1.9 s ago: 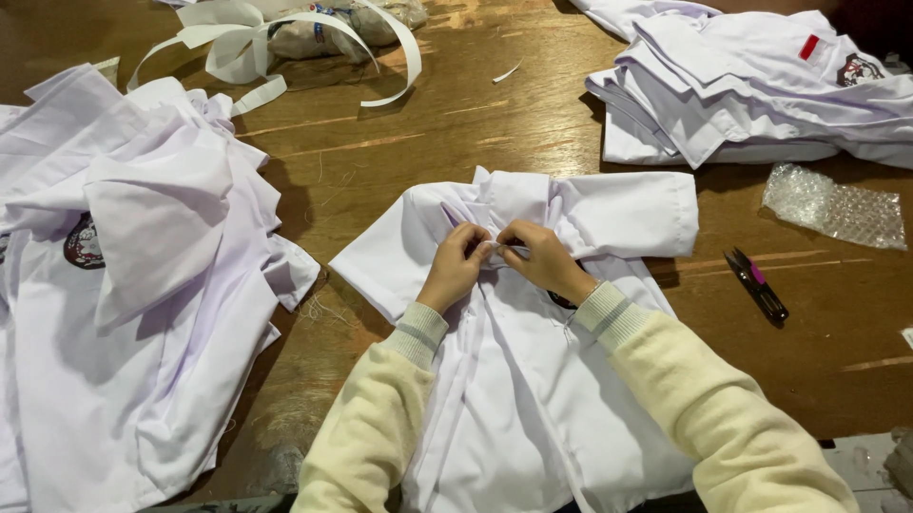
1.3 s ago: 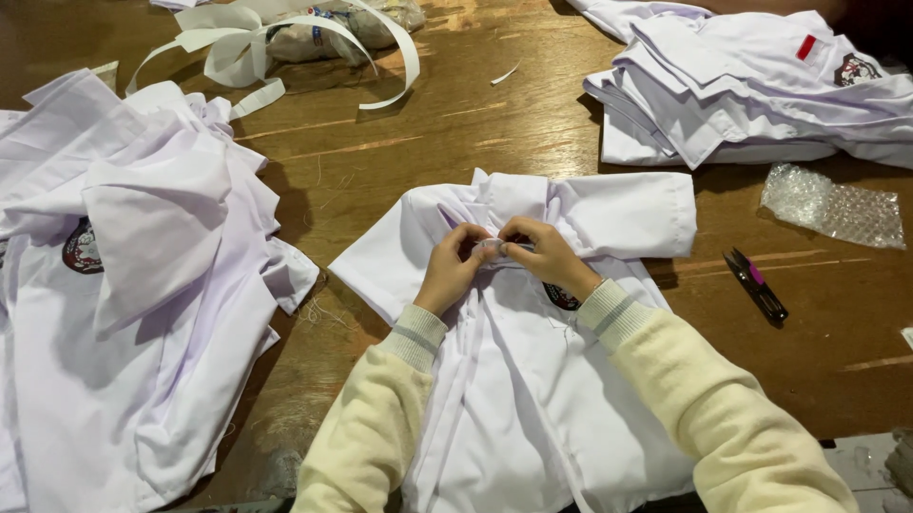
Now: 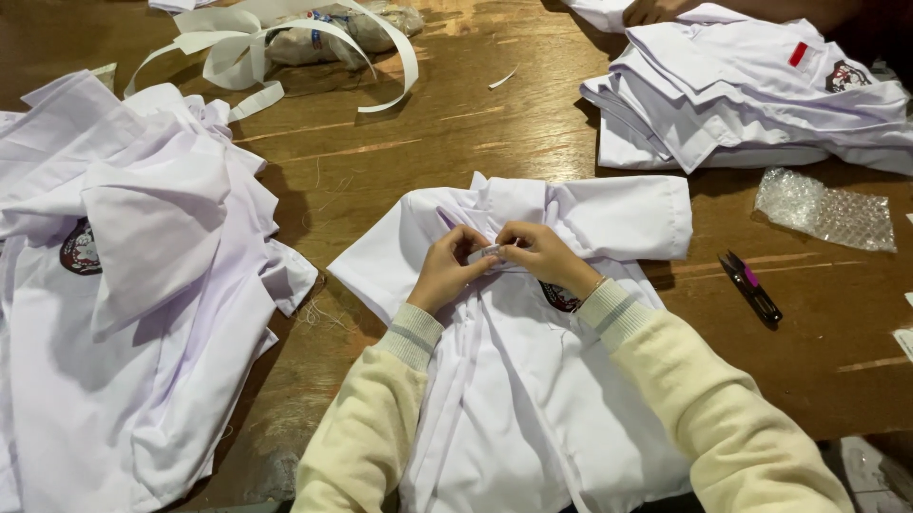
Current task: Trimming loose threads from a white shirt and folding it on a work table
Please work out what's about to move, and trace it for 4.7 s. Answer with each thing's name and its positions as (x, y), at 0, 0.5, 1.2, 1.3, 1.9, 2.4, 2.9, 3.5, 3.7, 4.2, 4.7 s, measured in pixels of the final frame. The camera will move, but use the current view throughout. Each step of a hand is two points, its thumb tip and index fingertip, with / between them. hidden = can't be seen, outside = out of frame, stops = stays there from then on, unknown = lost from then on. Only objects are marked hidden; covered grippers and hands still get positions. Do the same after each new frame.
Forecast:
white short-sleeved shirt with pocket badge: (516, 342) (518, 342) (526, 331) (531, 333) (523, 335) (523, 330) (529, 329) (524, 326) stops
left hand: (499, 259)/(488, 243) (502, 259)/(485, 238) (414, 178)/(400, 177) (418, 174)/(402, 171) (420, 176)/(411, 172) (463, 190)/(478, 128) (445, 125)/(435, 69) (415, 174)/(420, 155) (476, 162)/(450, 163) (476, 154)/(461, 142) (494, 150)/(443, 117)
right hand: (499, 251)/(497, 250) (544, 195)/(546, 189) (602, 176)/(613, 167) (605, 176)/(616, 166) (552, 192)/(547, 186) (568, 136)/(573, 147) (595, 124)/(600, 83) (554, 156)/(555, 140) (500, 156)/(512, 136) (508, 149)/(526, 140) (524, 151)/(545, 137)

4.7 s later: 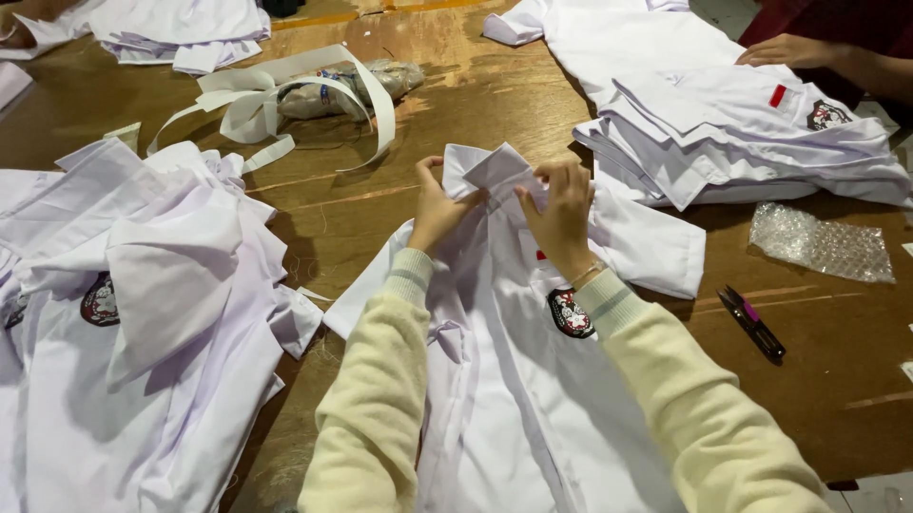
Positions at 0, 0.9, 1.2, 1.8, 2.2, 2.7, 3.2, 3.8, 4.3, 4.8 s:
left hand: (491, 190)/(442, 161) (501, 212)/(453, 167) (499, 213)/(458, 176) (488, 226)/(475, 182) (488, 217)/(477, 188) (482, 190)/(470, 170) (475, 177)/(452, 191) (474, 180)/(467, 169) (474, 169)/(460, 159) (504, 153)/(487, 136)
right hand: (519, 190)/(538, 177) (502, 214)/(507, 211) (501, 218)/(504, 216) (554, 162)/(558, 178) (540, 193)/(546, 168) (522, 210)/(519, 169) (520, 177)/(524, 155) (502, 195)/(498, 149) (506, 164)/(513, 151) (526, 177)/(525, 172)

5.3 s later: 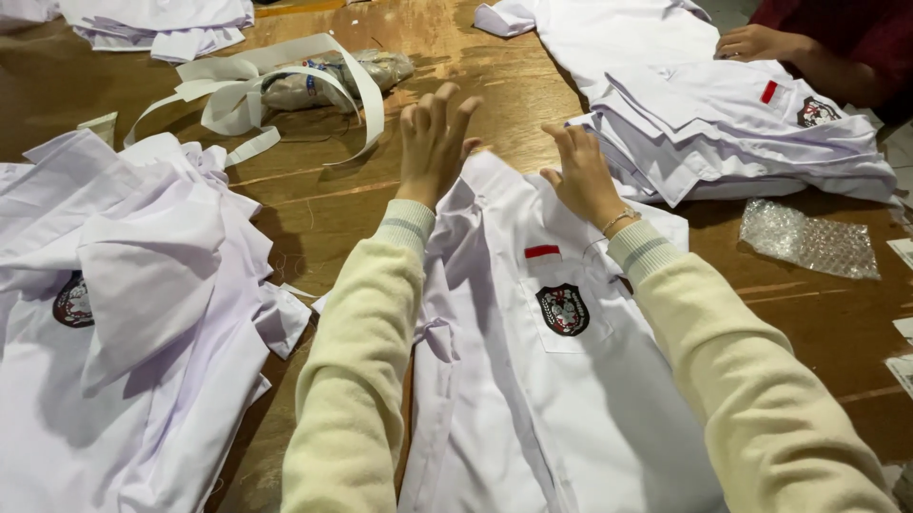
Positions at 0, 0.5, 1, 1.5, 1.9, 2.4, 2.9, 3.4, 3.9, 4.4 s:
left hand: (478, 146)/(474, 99) (433, 227)/(419, 233) (415, 206)/(417, 193) (472, 216)/(471, 214) (474, 213)/(461, 211) (476, 208)/(468, 212) (476, 206)/(471, 206) (381, 240)/(367, 229) (365, 229)/(347, 225) (408, 266)/(398, 259)
right hand: (543, 173)/(544, 129) (562, 188)/(573, 185) (556, 195)/(558, 172) (471, 262)/(478, 235) (464, 266)/(472, 239) (466, 250)/(483, 214) (470, 239)/(477, 219) (464, 249)/(477, 220) (463, 233)/(477, 214) (429, 155)/(448, 151)

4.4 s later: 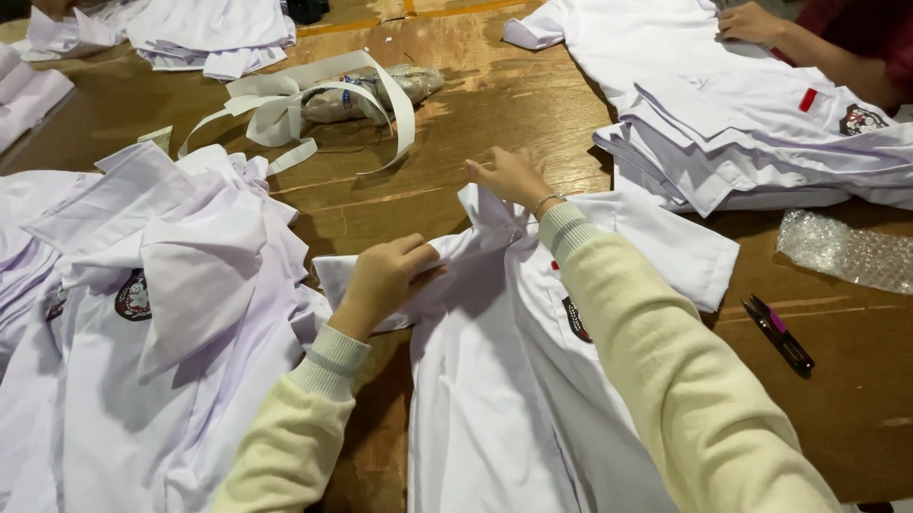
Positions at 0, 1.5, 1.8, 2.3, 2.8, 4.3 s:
left hand: (441, 268)/(431, 261) (394, 213)/(388, 197) (492, 260)/(496, 255) (503, 272)/(505, 264) (511, 270)/(506, 262) (514, 263)/(510, 259)
right hand: (462, 163)/(480, 159) (496, 149)/(500, 131) (500, 249)/(511, 238) (528, 265)/(527, 260) (515, 265)/(524, 264) (523, 264)/(518, 256)

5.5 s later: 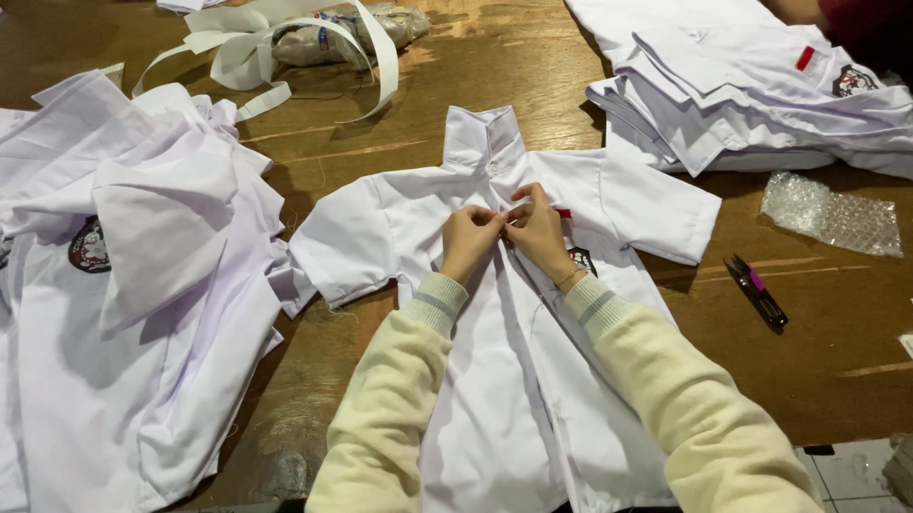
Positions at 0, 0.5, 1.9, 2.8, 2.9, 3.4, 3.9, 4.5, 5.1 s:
left hand: (504, 216)/(496, 216) (492, 216)/(488, 217) (492, 217)/(487, 216) (491, 219)/(477, 209) (493, 220)/(492, 214) (504, 225)/(498, 210) (498, 223)/(496, 214) (494, 224)/(483, 226) (492, 218)/(471, 216)
right hand: (501, 225)/(514, 200) (495, 231)/(499, 215) stops

